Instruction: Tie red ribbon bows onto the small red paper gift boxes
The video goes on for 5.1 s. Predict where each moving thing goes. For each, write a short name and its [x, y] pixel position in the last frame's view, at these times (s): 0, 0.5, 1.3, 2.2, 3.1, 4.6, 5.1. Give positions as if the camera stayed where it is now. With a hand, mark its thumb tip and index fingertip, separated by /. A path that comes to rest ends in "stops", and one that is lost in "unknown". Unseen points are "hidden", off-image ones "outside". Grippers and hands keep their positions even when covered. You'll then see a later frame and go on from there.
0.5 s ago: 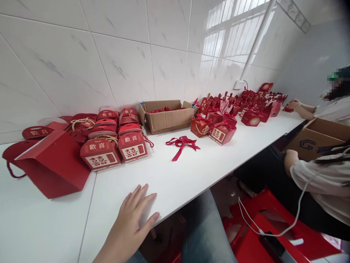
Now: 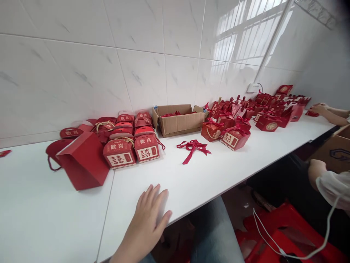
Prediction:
green thermos bottle: hidden [228, 248] outside hidden hidden hidden hidden
steel thermos lid with green rim: hidden [255, 251] [179, 242] outside hidden [181, 189] [181, 188]
left hand: [166, 211]/[167, 192] outside/[214, 196] outside/[193, 237] unknown

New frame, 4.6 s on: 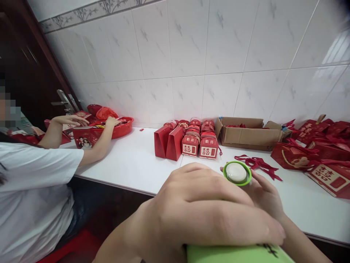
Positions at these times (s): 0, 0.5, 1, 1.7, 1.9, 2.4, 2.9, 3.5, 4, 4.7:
green thermos bottle: hidden hidden [240, 259] [240, 257] [239, 256] [225, 238] [220, 231] [218, 246] [218, 243] [222, 237]
steel thermos lid with green rim: [237, 174] [238, 174] [236, 174] [237, 174] [236, 174] [241, 176] [257, 210] [236, 236] [235, 236] [243, 232]
right hand: [250, 171]/[231, 170] [248, 172]/[229, 173] [250, 174]/[231, 173] [243, 173]/[237, 173] [244, 173]/[241, 177] [251, 174]/[238, 174] [280, 247]/[248, 177] [263, 242]/outside outside/[235, 238] [250, 242]/[234, 232]

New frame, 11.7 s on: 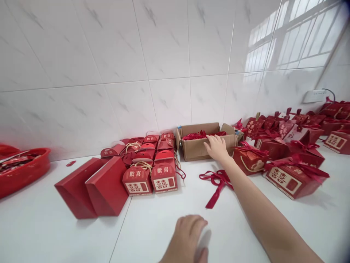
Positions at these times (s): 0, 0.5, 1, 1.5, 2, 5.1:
wedding couple picture card: hidden hidden [215, 135] [211, 135] [211, 141] hidden
plain red paper gift box: [108, 186] [108, 186] [108, 186] [108, 186] [108, 186] [142, 208]
left hand: [202, 246]/[206, 226] [205, 210]/[211, 196] [191, 171]/[198, 162] [191, 173]/[198, 163] [193, 175]/[198, 163] [130, 198]/[109, 179]
right hand: [207, 142]/[206, 136] [208, 151]/[211, 139] [211, 143]/[216, 150] [216, 139]/[221, 132] [223, 143]/[223, 133] unknown

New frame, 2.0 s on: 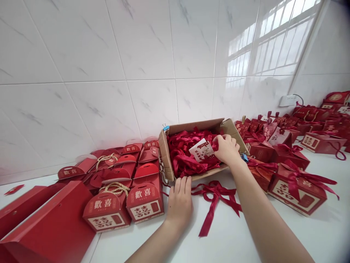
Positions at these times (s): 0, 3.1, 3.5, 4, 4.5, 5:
open cardboard box: [201, 151] [196, 163] stops
wedding couple picture card: [202, 150] hidden [128, 237] outside [126, 262] [127, 262]
plain red paper gift box: [54, 226] outside outside outside stops
left hand: [183, 194]/[189, 177] outside/[42, 235] [114, 254]/[84, 226] outside/[107, 237] [109, 253]/[111, 249] [112, 251]/[111, 232]

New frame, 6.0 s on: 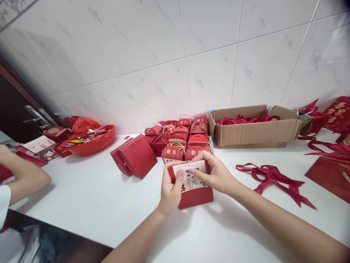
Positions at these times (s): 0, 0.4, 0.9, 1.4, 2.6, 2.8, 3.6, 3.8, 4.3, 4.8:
open cardboard box: [254, 128] [254, 128] [254, 128] [254, 128] [265, 118] [263, 124] [261, 128] [255, 120] [260, 126] [261, 126]
wedding couple picture card: [191, 177] [191, 176] [194, 173] [204, 207] [238, 170] [235, 176] [232, 176] [232, 176] [232, 177] [233, 179]
plain red paper gift box: [193, 186] [193, 185] [194, 183] [206, 212] [231, 185] [225, 188] [222, 189] stops
heap of red ribbons: [247, 119] [247, 119] [247, 119] [247, 119] [259, 117] [258, 124] [267, 124] [264, 120] stops
left hand: [182, 169]/[180, 166] [181, 169]/[177, 169] [192, 170]/[188, 167] [200, 197]/[199, 197] [246, 162]/[242, 161] [243, 167]/[239, 167] [242, 169]/[240, 166] [243, 168]/[238, 168] [242, 170]/[238, 168] [242, 171]/[240, 168]
right hand: [192, 171]/[196, 166] [191, 169]/[193, 161] [194, 163]/[199, 166] [249, 130]/[251, 119] [248, 126]/[247, 126] [236, 143]/[237, 128] [283, 122]/[300, 124] [292, 112]/[326, 98] [234, 134]/[229, 130] [232, 140]/[224, 136]

